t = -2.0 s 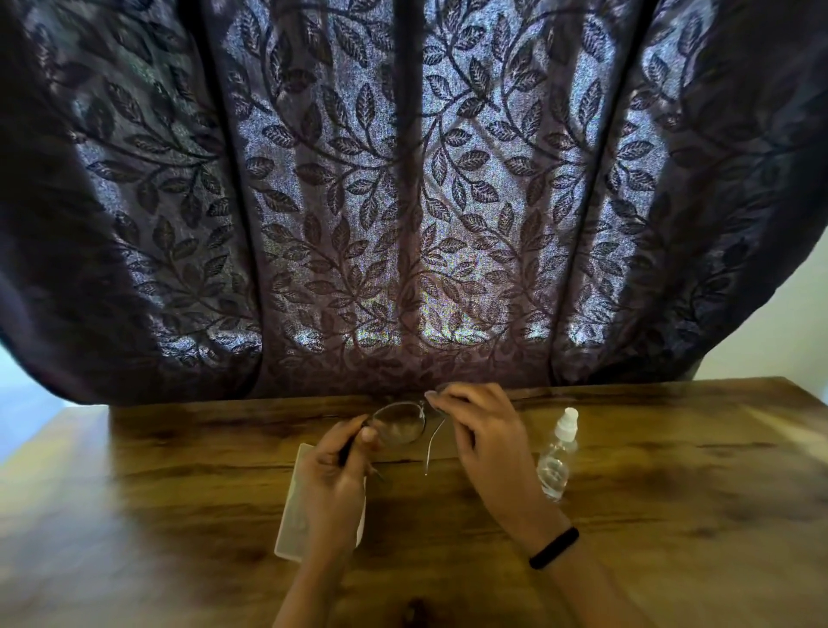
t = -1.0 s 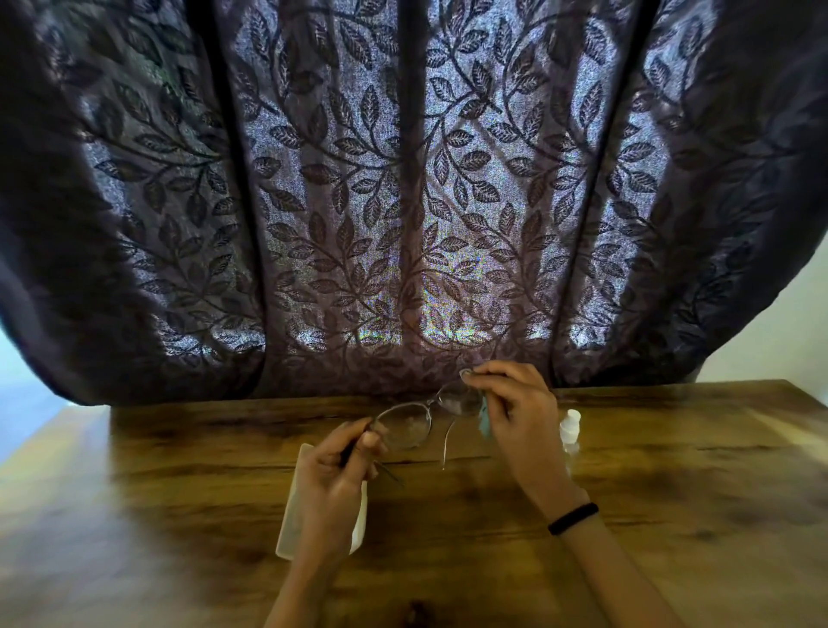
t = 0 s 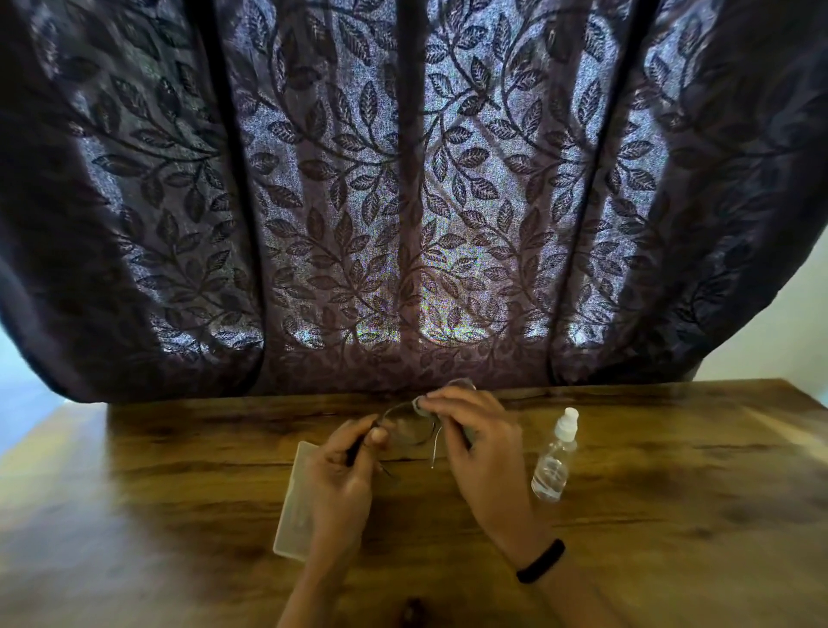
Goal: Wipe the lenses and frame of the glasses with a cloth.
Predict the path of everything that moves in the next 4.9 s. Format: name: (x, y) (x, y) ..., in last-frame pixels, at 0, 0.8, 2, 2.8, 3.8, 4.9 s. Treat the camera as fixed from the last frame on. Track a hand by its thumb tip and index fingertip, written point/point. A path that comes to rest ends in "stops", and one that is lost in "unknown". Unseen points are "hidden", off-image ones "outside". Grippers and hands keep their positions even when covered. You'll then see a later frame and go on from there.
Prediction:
thin-framed eyeglasses: (419, 413) (414, 386) (406, 398) (381, 395) (406, 401) (372, 365)
green cleaning cloth: (420, 407) (419, 502) (471, 394) (459, 398) (471, 403) (505, 420)
left hand: (374, 430)/(383, 415) (363, 420)/(374, 408) (349, 439)/(369, 440) (335, 441)/(347, 437) (344, 432)/(356, 442) (344, 417)/(363, 417)
right hand: (438, 407)/(419, 397) (419, 460)/(398, 458) (482, 368)/(477, 352) (457, 398)/(451, 393) (459, 391)/(454, 387) (496, 416)/(498, 414)

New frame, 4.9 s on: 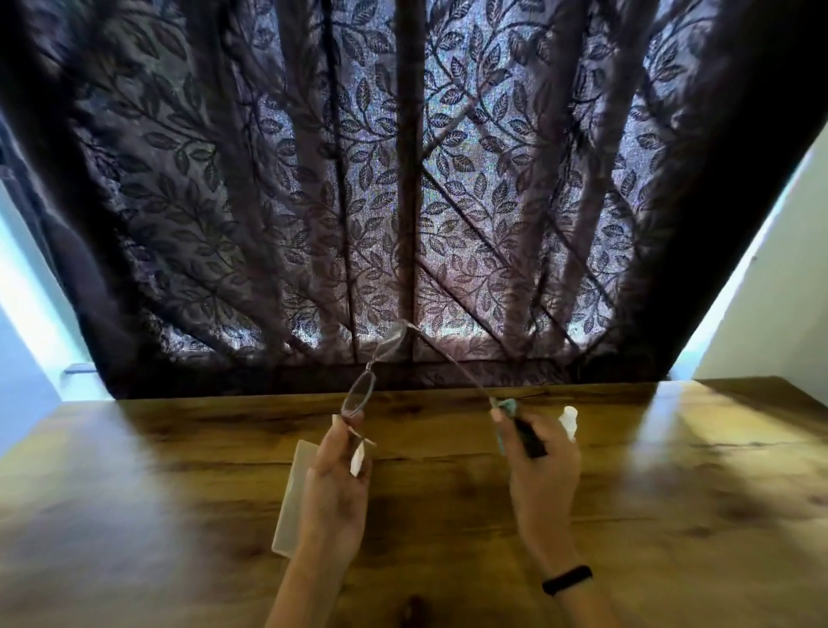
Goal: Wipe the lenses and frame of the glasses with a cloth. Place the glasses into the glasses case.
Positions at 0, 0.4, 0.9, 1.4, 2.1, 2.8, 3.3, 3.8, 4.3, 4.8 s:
thin-framed eyeglasses: (371, 364) (408, 375) (395, 371) (397, 367) (414, 366) (371, 358) (399, 371) (446, 453) (440, 461) (435, 463)
green cleaning cloth: (505, 418) (389, 440) (409, 464) (453, 477) (389, 436) (453, 484) (486, 513) stops
left hand: (343, 415)/(362, 416) (379, 425)/(405, 420) (367, 422)/(394, 419) (370, 418)/(385, 415) (382, 416)/(407, 414) (339, 404)/(352, 401) (362, 418)/(378, 414) (382, 469)/(399, 450) (387, 473)/(362, 407) (381, 451)/(373, 414)
right hand: (496, 415)/(497, 413) (382, 446)/(380, 429) (410, 487)/(408, 467) (455, 505)/(447, 480) (393, 449)/(382, 441) (457, 503)/(448, 477) (471, 486)/(477, 476) (518, 405)/(488, 418) (500, 440)/(496, 430) (492, 450)/(494, 427)

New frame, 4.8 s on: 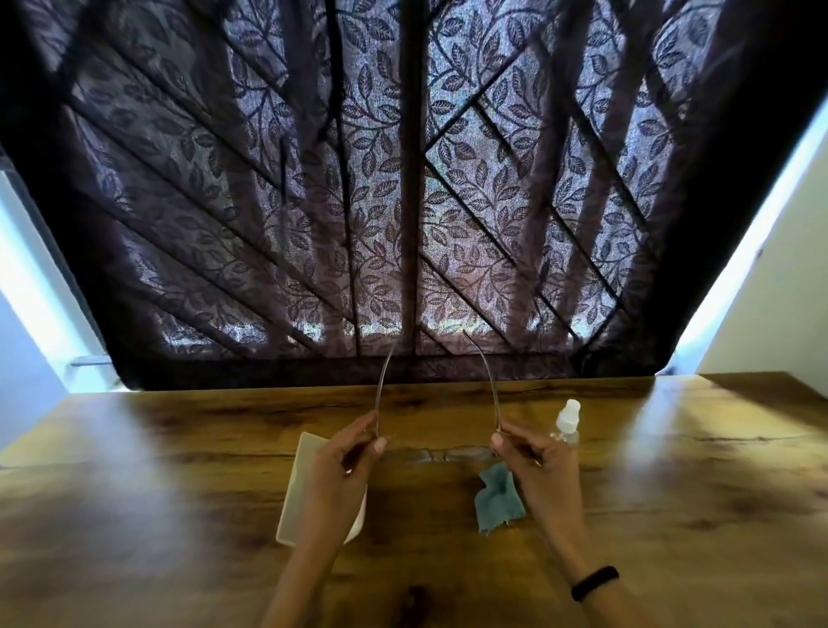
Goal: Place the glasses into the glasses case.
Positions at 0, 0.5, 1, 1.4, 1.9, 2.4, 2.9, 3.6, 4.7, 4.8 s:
thin-framed eyeglasses: (437, 454) (432, 454) (438, 457) (420, 465) (328, 463) (337, 475) (347, 482) (357, 487) stops
left hand: (384, 443)/(376, 406) (377, 442)/(378, 403) (385, 463)/(412, 440) (373, 483)/(382, 459) (294, 514)/(304, 505) (322, 515)/(318, 498) (327, 516)/(324, 499) (331, 514)/(332, 492) stops
right hand: (495, 442)/(497, 419) (486, 456)/(473, 444) (487, 450)/(491, 431) (466, 438)/(466, 423) (350, 398)/(342, 396) (330, 411)/(331, 412) (344, 425)/(347, 431) (366, 433)/(366, 432) stops

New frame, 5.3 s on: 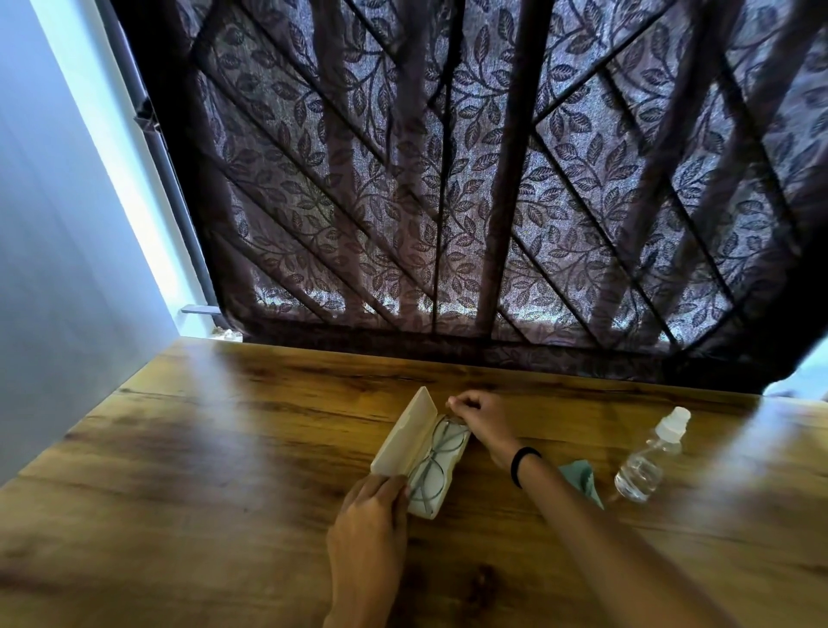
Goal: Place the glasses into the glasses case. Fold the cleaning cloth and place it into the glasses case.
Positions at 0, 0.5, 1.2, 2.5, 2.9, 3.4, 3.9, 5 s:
green cleaning cloth: (580, 482) (580, 482) (580, 496) (580, 490) (559, 482) (542, 494) (543, 456) (537, 487)
left hand: (412, 481)/(412, 461) (405, 501)/(407, 476) (560, 514)/(568, 488) (574, 477)/(583, 439) (533, 440)/(539, 443) (545, 434)/(538, 445) (523, 410)/(524, 417) (505, 461)/(501, 452)
right hand: (448, 399)/(445, 406) (482, 397)/(476, 400) (596, 494)/(598, 490) (578, 445)/(567, 447) (568, 461)/(569, 450) (524, 471)/(533, 441) (565, 430)/(564, 426) (551, 466)/(547, 456)

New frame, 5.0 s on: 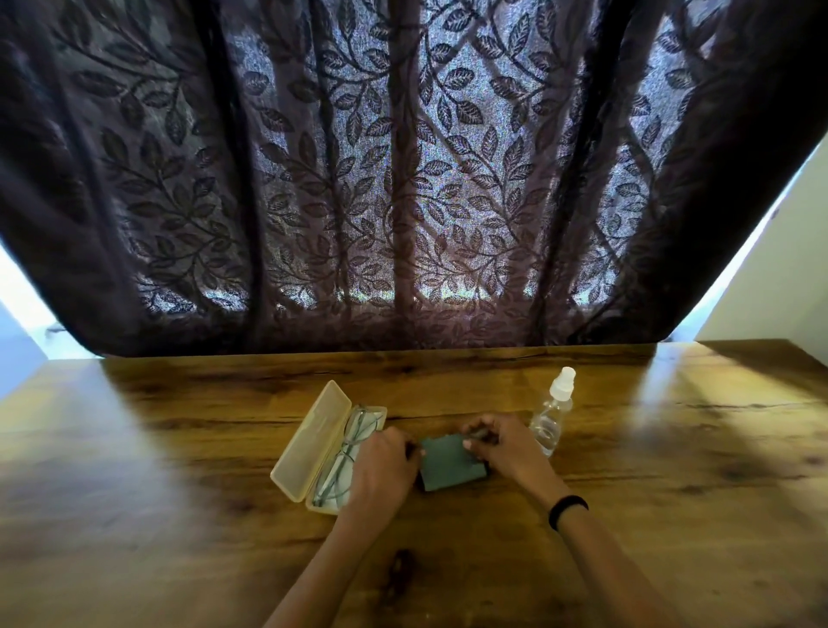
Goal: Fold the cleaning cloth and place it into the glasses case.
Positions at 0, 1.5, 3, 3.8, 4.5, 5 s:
green cleaning cloth: (452, 462) (448, 448) (359, 431) (351, 444) stops
left hand: (420, 442)/(417, 434) (424, 432)/(420, 429) (334, 443)/(337, 437) (293, 418)/(289, 399) (311, 425)/(313, 430) (340, 431)/(326, 420)
right hand: (464, 440)/(460, 431) (458, 430)/(457, 426) (364, 400)/(369, 392) (370, 402)/(373, 396) (353, 451)/(368, 411) (359, 438)/(373, 410)

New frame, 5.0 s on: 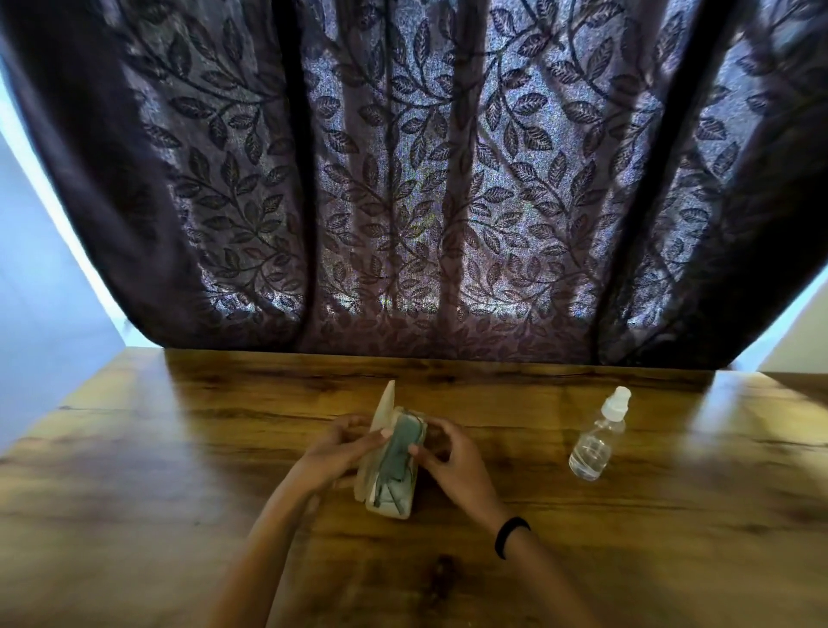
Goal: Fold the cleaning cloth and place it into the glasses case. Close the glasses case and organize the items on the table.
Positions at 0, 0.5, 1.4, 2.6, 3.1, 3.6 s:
small clear spray bottle: (599, 436) (599, 436) (599, 436) (517, 366) (419, 366) (418, 373)
left hand: (389, 432)/(374, 421) (422, 459)/(384, 414) (464, 428)/(435, 384) (518, 376)/(502, 359) (428, 374)/(410, 363) (416, 316)/(386, 282)
right hand: (405, 442)/(419, 415) (426, 445)/(419, 428) (480, 408)/(477, 397) (519, 365)/(518, 351) (443, 359)/(427, 361) (451, 333)/(457, 312)

